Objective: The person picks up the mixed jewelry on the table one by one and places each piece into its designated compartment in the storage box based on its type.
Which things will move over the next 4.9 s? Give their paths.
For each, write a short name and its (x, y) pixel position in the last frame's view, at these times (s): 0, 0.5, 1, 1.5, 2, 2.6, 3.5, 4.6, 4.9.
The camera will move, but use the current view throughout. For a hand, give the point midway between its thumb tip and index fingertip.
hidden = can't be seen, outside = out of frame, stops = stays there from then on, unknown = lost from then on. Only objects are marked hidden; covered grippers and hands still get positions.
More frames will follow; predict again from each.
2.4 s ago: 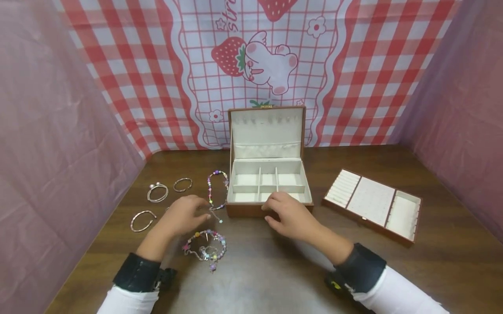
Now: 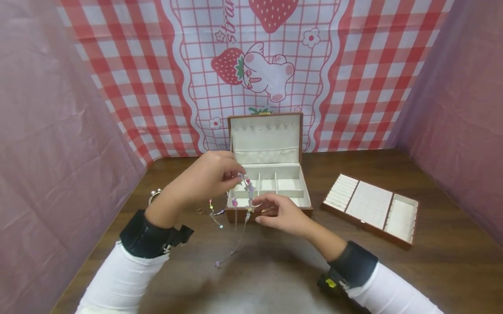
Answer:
pastel bead necklace with silver chain and flower charms: (246, 199) (253, 188) (255, 196) (257, 188) (267, 198) (266, 207) (266, 192) (263, 204) (267, 205)
left hand: (248, 179) (242, 162) (233, 185) (239, 200) (252, 202) (281, 182) (272, 152) (254, 196) (264, 194)
right hand: (259, 210) (267, 205) (283, 181) (285, 161) (274, 164) (283, 178) (277, 179) (281, 157) (272, 158)

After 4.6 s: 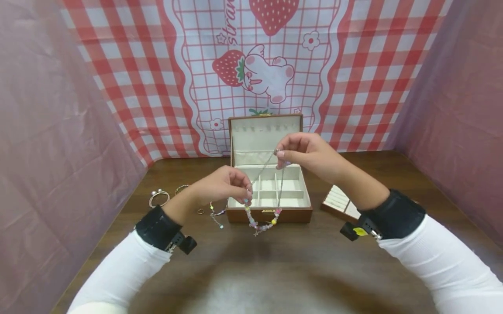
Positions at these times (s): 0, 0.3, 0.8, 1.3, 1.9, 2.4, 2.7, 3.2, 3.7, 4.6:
pastel bead necklace with silver chain and flower charms: (264, 202) (268, 203) (273, 206) (265, 208) (254, 200) (246, 174) (241, 170) (244, 156) (247, 143) (248, 157)
left hand: (254, 195) (264, 194) (275, 161) (273, 166) (268, 156) (255, 127) (249, 116) (250, 104) (248, 95) (249, 122)
right hand: (282, 157) (272, 158) (276, 164) (278, 166) (282, 174) (311, 189) (309, 192) stops

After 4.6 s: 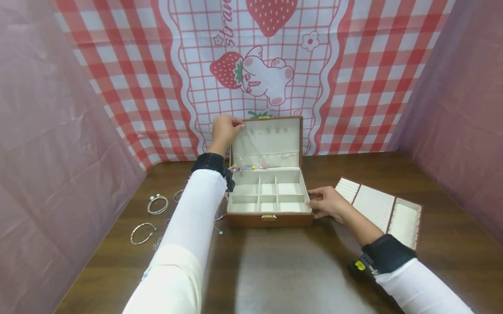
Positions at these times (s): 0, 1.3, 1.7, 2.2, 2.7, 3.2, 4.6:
left hand: (248, 125) (247, 129) (246, 131) (243, 141) (247, 168) (249, 166) (252, 166)

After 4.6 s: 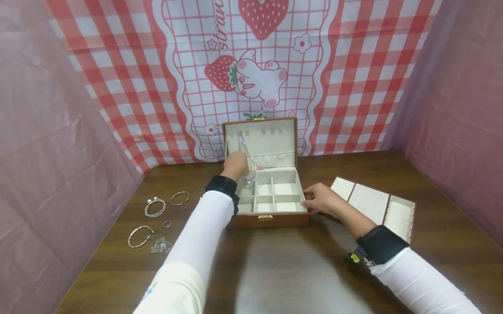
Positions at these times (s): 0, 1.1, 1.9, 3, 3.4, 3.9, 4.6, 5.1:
pastel bead necklace with silver chain and flower charms: (250, 166) (252, 163) (251, 162) (245, 149) (248, 146) (252, 144) (250, 152) (252, 155)
left hand: (249, 167) (249, 166) (258, 169) (247, 155) (249, 151) (253, 145) (246, 151) (248, 153)
right hand: (305, 198) (269, 169) (261, 166) (271, 158) stops

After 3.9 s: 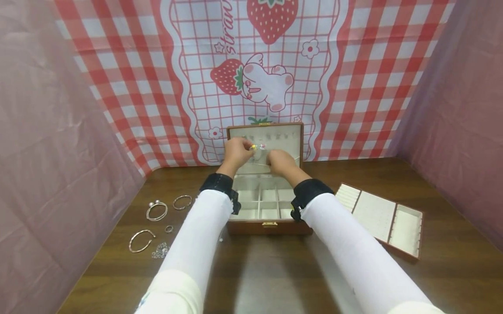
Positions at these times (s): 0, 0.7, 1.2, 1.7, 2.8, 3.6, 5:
pastel bead necklace with silver chain and flower charms: (256, 148) (255, 156) (256, 159) (255, 161) (253, 158) (257, 161) (247, 146)
left hand: (258, 149) (251, 156) (253, 158) (254, 162) (251, 157) (254, 158) (253, 163)

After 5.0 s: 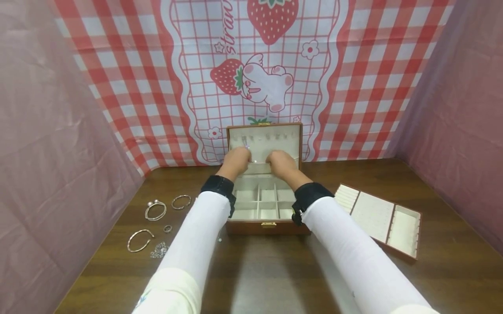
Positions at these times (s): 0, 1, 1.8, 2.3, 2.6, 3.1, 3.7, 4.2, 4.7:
open twisted silver bangle: (141, 241) (141, 241) (141, 241) (141, 241) (141, 241) (140, 240) (133, 239) (137, 209) (189, 185)
left hand: (252, 163) (248, 164) (219, 192) (178, 208) (152, 218) (142, 235) (136, 229) (135, 200) (185, 177)
right hand: (275, 163) (290, 166) (275, 199) (265, 212) (261, 215) (262, 216) (262, 216) (265, 213) (265, 203)

